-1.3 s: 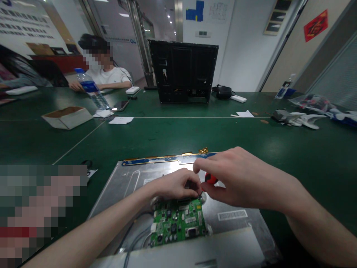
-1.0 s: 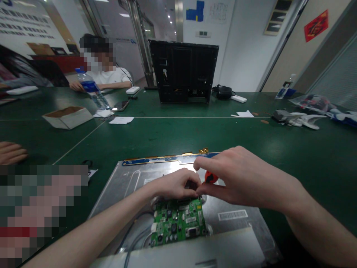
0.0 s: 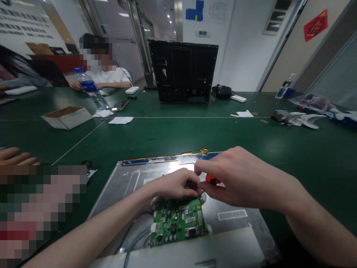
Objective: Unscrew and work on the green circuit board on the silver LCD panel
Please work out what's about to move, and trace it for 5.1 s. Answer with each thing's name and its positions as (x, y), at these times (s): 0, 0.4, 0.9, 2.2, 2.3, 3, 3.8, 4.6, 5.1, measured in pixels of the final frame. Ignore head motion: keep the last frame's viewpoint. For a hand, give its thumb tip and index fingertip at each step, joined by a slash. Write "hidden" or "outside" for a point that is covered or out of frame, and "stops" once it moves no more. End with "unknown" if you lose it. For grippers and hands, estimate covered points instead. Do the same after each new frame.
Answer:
right hand: (205, 183)/(206, 183) (200, 191)/(205, 183) (206, 185)/(204, 183) (201, 189)/(207, 184) (202, 187)/(207, 184) (208, 185)/(206, 181) (203, 190)/(207, 180) (207, 184)/(209, 185) (203, 188)/(208, 183)

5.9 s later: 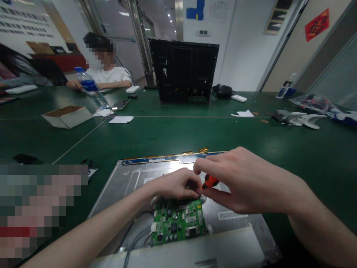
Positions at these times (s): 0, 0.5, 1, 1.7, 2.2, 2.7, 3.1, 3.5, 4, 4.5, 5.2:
right hand: (207, 190)/(208, 185) (203, 190)/(207, 183) (204, 187)/(206, 183) (205, 182)/(206, 183) (204, 184)/(207, 181) (204, 184)/(207, 181) (206, 182)/(207, 182) (205, 181)/(206, 181) (206, 184)/(207, 183) (206, 181)/(209, 182) (205, 181)/(208, 182)

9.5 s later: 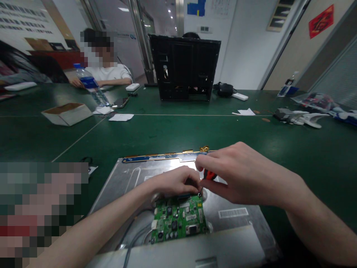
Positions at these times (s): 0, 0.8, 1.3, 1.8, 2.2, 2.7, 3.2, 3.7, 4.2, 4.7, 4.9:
orange and black screwdriver: (209, 175) (210, 175) (210, 176) (210, 176) (211, 175) (210, 175) (214, 174) (228, 174) stops
left hand: (198, 195)/(199, 196) (199, 195)/(198, 197) (199, 195)/(199, 196) (200, 195)/(199, 197) (198, 196)/(197, 197) (198, 196)/(201, 197) (198, 189)/(199, 188) (173, 176)/(173, 177) (160, 179)/(160, 176) (159, 210)/(157, 207) (159, 208)/(158, 206)
right hand: (206, 178)/(210, 179) (205, 179)/(210, 178) (205, 180)/(211, 180) (208, 183)/(211, 181) (207, 177)/(211, 179) (207, 180)/(210, 179) (209, 178)/(214, 178) (221, 179)/(225, 177) (225, 184)/(229, 182) (225, 183)/(227, 180) (224, 182)/(226, 180)

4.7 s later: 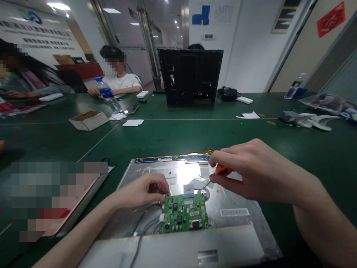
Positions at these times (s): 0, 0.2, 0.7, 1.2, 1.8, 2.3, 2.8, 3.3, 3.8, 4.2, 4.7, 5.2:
orange and black screwdriver: (221, 170) (220, 170) (217, 170) (218, 171) (217, 172) (209, 173) (164, 177) (146, 179) (150, 176) (150, 178) stops
left hand: (167, 200)/(166, 197) (167, 199)/(166, 197) (166, 197)/(166, 201) (168, 198)/(164, 200) (167, 197)/(165, 200) (166, 198)/(164, 200) (156, 202)/(156, 202) (150, 202)/(150, 202) (154, 199)/(151, 200) (154, 198)/(152, 199) stops
right hand: (216, 175)/(218, 173) (215, 175)/(218, 173) (212, 175)/(215, 174) (214, 175)/(217, 175) (213, 176)/(216, 175) (201, 181)/(201, 175) (154, 185)/(159, 178) (144, 188)/(139, 181) (143, 185)/(145, 177) (144, 185)/(146, 179) (144, 184)/(145, 180) (145, 187)/(146, 179)

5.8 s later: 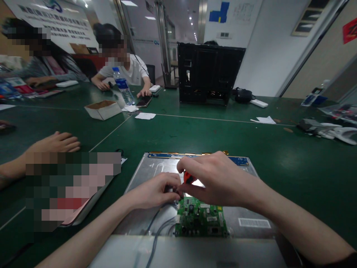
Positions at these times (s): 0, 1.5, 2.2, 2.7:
orange and black screwdriver: (189, 178) (281, 165) (334, 176) (307, 173)
left hand: (180, 198)/(178, 201) (191, 172)/(192, 177) (251, 240)/(248, 243) (244, 227)/(244, 234)
right hand: (181, 185)/(184, 177) (265, 175)/(272, 163) (318, 187)/(323, 175) (294, 183)/(295, 174)

